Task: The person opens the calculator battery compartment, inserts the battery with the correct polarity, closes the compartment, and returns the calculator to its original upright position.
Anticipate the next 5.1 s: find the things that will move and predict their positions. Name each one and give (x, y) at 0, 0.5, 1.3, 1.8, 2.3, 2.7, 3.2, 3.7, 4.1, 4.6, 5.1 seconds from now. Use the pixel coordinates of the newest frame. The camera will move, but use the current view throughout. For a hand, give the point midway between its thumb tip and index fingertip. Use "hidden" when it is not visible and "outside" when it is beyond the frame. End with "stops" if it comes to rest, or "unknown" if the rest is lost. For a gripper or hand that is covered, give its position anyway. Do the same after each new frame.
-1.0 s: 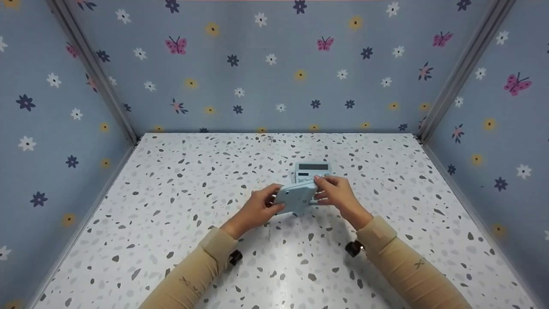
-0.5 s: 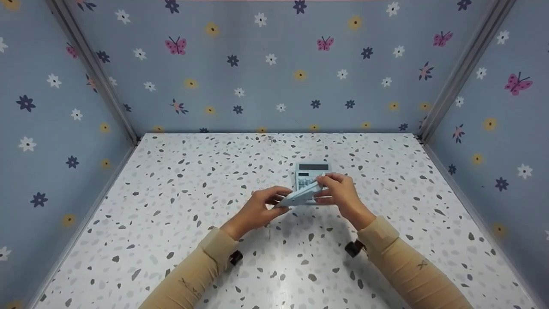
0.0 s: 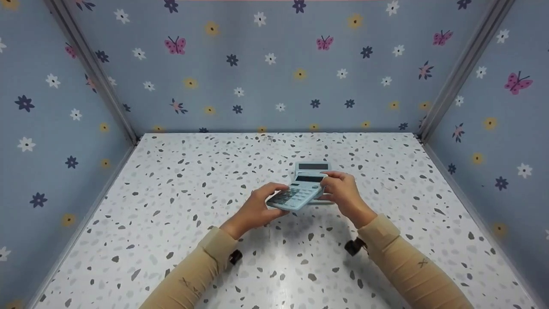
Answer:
light blue calculator: (298, 193) (297, 191) (291, 187) (284, 182) (279, 175) (275, 173) (270, 177) (267, 180) (264, 183) stops
left hand: (282, 196) (277, 192) (271, 192) (265, 187) (261, 181) (258, 179) (254, 183) (250, 186) stops
right hand: (314, 174) (314, 171) (308, 168) (300, 165) (295, 163) (289, 162) (284, 168) (280, 175) (277, 180) stops

